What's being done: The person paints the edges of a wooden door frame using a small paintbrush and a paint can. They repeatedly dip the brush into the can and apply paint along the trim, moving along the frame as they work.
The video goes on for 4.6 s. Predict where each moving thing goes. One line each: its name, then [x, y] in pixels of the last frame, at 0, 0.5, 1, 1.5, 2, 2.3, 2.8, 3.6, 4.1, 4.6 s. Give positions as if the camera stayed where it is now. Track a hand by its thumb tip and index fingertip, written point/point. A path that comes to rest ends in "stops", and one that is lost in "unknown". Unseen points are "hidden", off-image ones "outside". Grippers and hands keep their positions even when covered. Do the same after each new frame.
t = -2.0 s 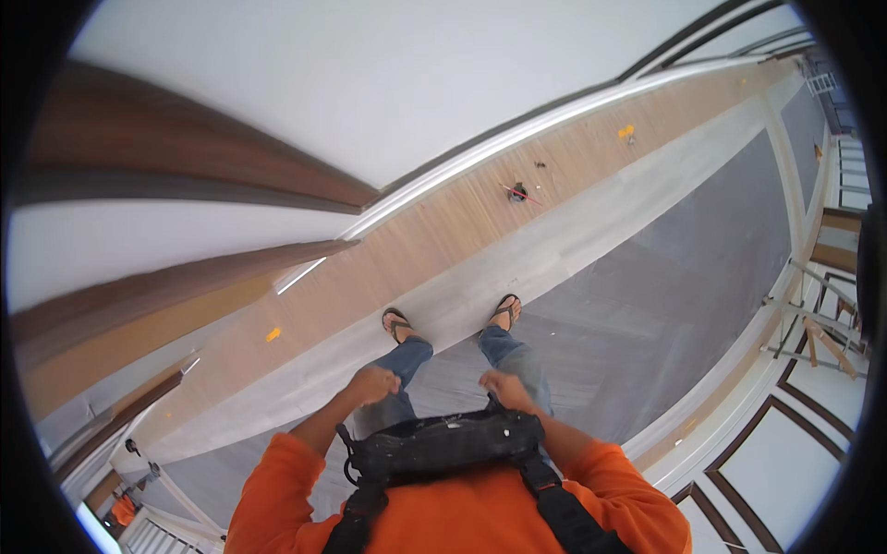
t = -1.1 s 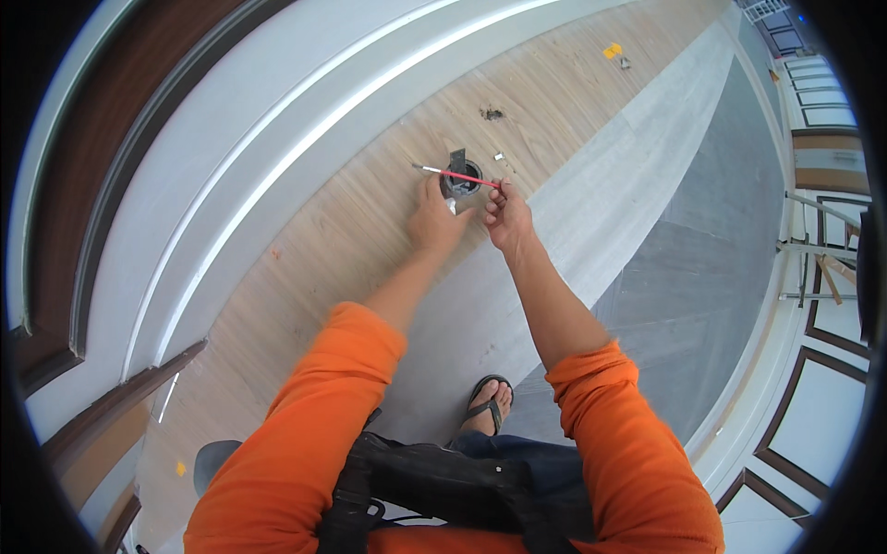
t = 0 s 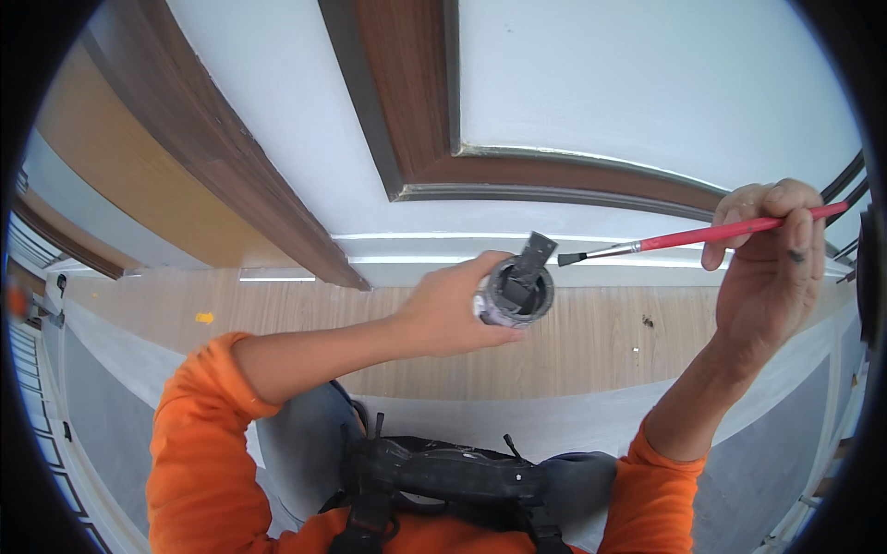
small red-handled paintbrush: [700, 235] [596, 311] [579, 296] [601, 248] [545, 236] [549, 206] [553, 189] [557, 190] [551, 199] [569, 199]
small paint can with stir stick: [516, 294] [423, 311] [423, 304] [449, 256] [450, 243] [442, 241] [393, 304] [399, 364] [394, 349] [413, 263]
left hand: [517, 336]/[509, 262] [464, 353]/[459, 272] [463, 351]/[457, 265] [487, 302]/[471, 230] [488, 276]/[464, 214] [480, 269]/[455, 213] [443, 320]/[417, 261] [449, 360]/[431, 294] [446, 353]/[424, 283] [452, 284]/[428, 228]
right hand: [805, 216]/[763, 192] [507, 327]/[526, 287] [493, 311]/[509, 291] [641, 242]/[629, 242] [595, 250]/[573, 239] [596, 230]/[579, 221] [592, 205]/[574, 193] [583, 204]/[570, 189] [577, 211]/[564, 196] [588, 214]/[577, 197]

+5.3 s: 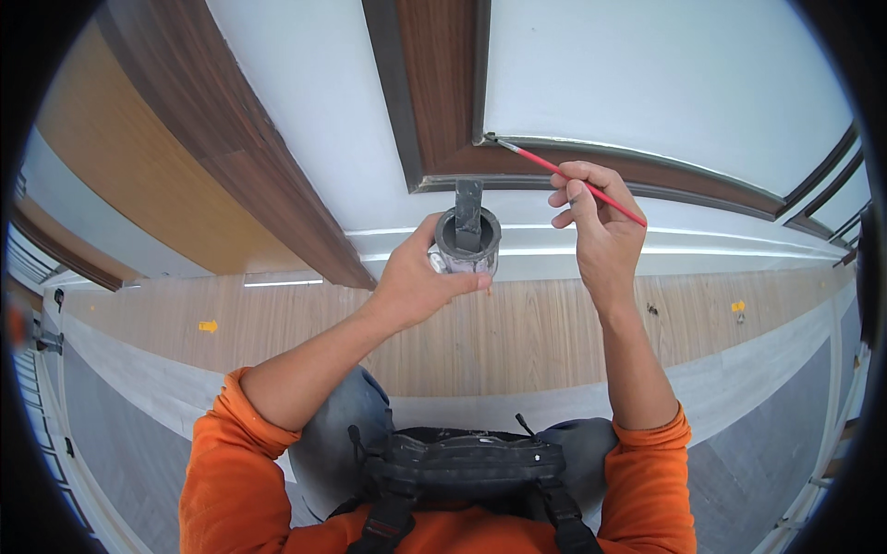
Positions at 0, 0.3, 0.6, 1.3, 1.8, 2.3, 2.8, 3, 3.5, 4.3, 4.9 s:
small red-handled paintbrush: [570, 176] [571, 176] [575, 172] [575, 137] [588, 139] [566, 144] [577, 139] stops
right hand: [576, 183]/[565, 168] [575, 180]/[565, 166] [580, 175]/[570, 161] [581, 135]/[568, 129] [590, 139]/[580, 134] [560, 145]/[552, 140] [568, 141]/[558, 133] [565, 141]/[557, 136] [572, 146]/[562, 140] [576, 148]/[568, 141] [569, 147]/[557, 140]

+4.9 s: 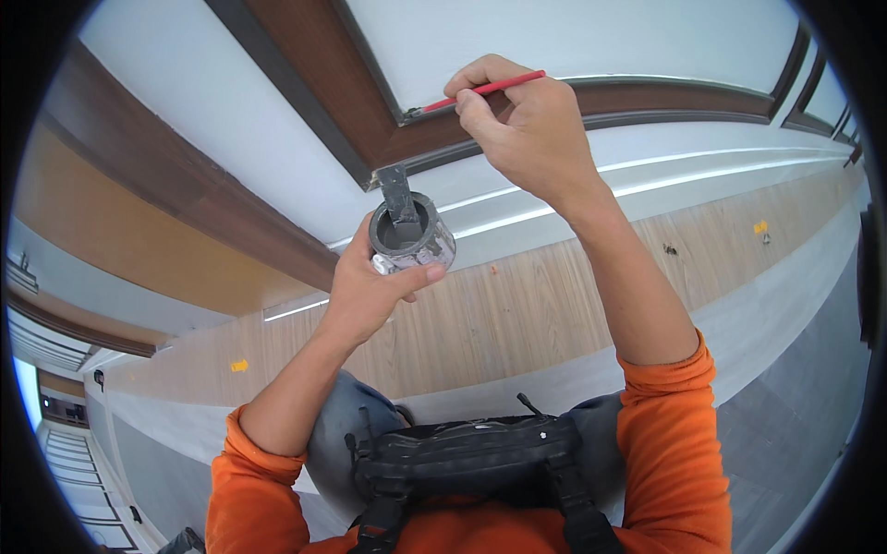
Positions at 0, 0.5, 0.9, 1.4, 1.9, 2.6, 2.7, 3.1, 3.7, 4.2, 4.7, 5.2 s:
small red-handled paintbrush: [477, 93] [482, 89] [478, 103] [500, 100] [513, 89] [472, 115] [467, 115] [464, 118] [487, 149] [492, 137] [491, 145] [528, 129]
right hand: [465, 97]/[455, 95] [468, 96]/[457, 96] [471, 104]/[461, 103] [497, 99]/[489, 97] [504, 88]/[495, 87] [465, 117]/[453, 112] [464, 119]/[452, 114] [466, 121]/[451, 115] [488, 150]/[462, 144] [493, 141]/[470, 136] [493, 143]/[471, 138] [526, 135]/[507, 128]

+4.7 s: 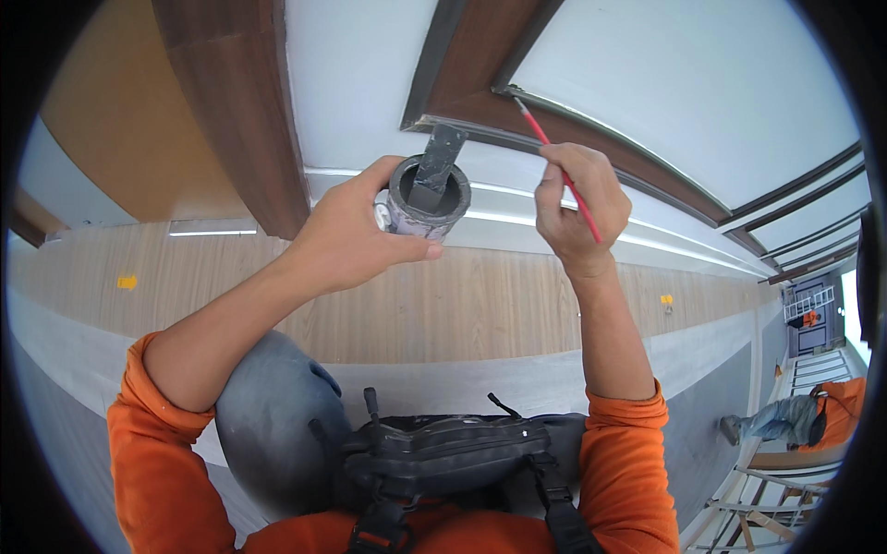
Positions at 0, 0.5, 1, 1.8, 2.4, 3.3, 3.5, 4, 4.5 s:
small red-handled paintbrush: [557, 165] [593, 168] [543, 166] [587, 131] [542, 32] [555, 39] [551, 35] [555, 24] [558, 20]
small paint can with stir stick: [425, 198] [433, 202] [430, 200] [444, 186] [424, 199] [446, 202] [444, 204] stops
left hand: [436, 250]/[415, 179] [440, 251]/[423, 183] [435, 252]/[418, 183] [443, 242]/[431, 163] [420, 254]/[409, 180] [438, 261]/[428, 181] [437, 265]/[428, 182] stops
right hand: [554, 162]/[550, 151] [584, 170]/[579, 159] [539, 168]/[534, 155] [567, 125]/[567, 115] [519, 44]/[537, 43] [532, 49]/[542, 48] [528, 44]/[539, 42] [531, 33]/[541, 30] [533, 28]/[542, 25]

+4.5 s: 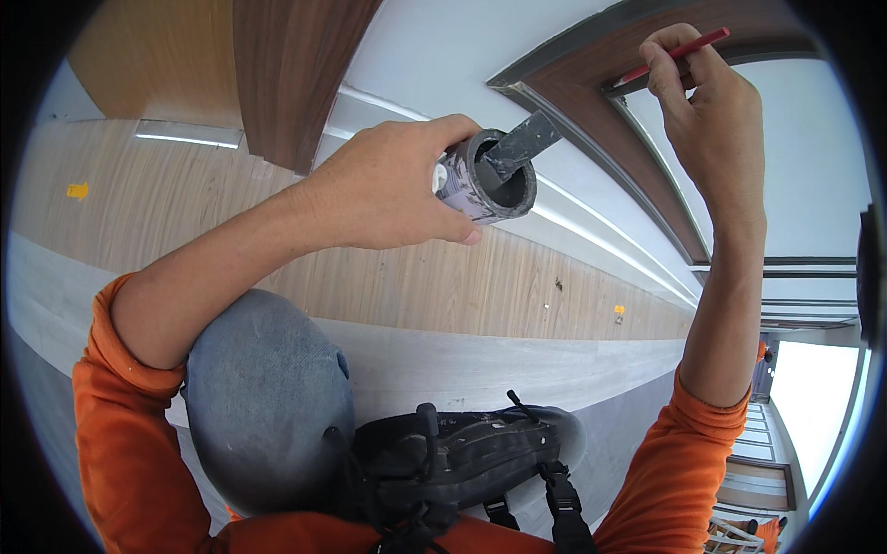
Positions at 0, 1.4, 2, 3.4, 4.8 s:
small red-handled paintbrush: [668, 58] [671, 167] [572, 176] [644, 246] [654, 254]
small paint can with stir stick: [486, 177] [471, 157] [533, 222] [503, 198] [491, 210]
left hand: [465, 239]/[468, 148] [466, 225]/[468, 129] [538, 288]/[535, 187] [506, 255]/[502, 169] [497, 272]/[490, 178]
right hand: [646, 53]/[648, 53] [656, 189]/[665, 172] [564, 193]/[575, 180] [641, 247]/[649, 240] [657, 255]/[658, 242]

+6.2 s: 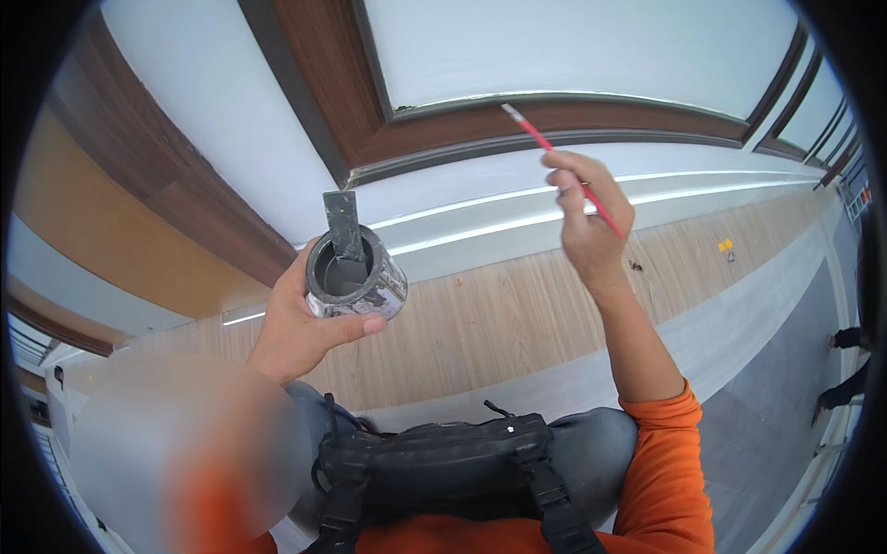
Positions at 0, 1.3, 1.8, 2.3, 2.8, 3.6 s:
small red-handled paintbrush: [563, 166] [341, 216] [399, 181] [392, 196] [452, 173] [432, 172]
small paint can with stir stick: [355, 277] [339, 278] [331, 265] [322, 251] [308, 248] [304, 250]
left hand: [384, 324]/[360, 250] [356, 320]/[326, 242] [354, 302]/[325, 240] [345, 280]/[319, 231] [335, 275]/[312, 234] [334, 280]/[311, 236]
right hand: [562, 171]/[553, 156] [329, 225]/[328, 227] [402, 169]/[397, 180] [437, 180]/[418, 186] [472, 167]/[457, 167] [430, 171]/[424, 166]

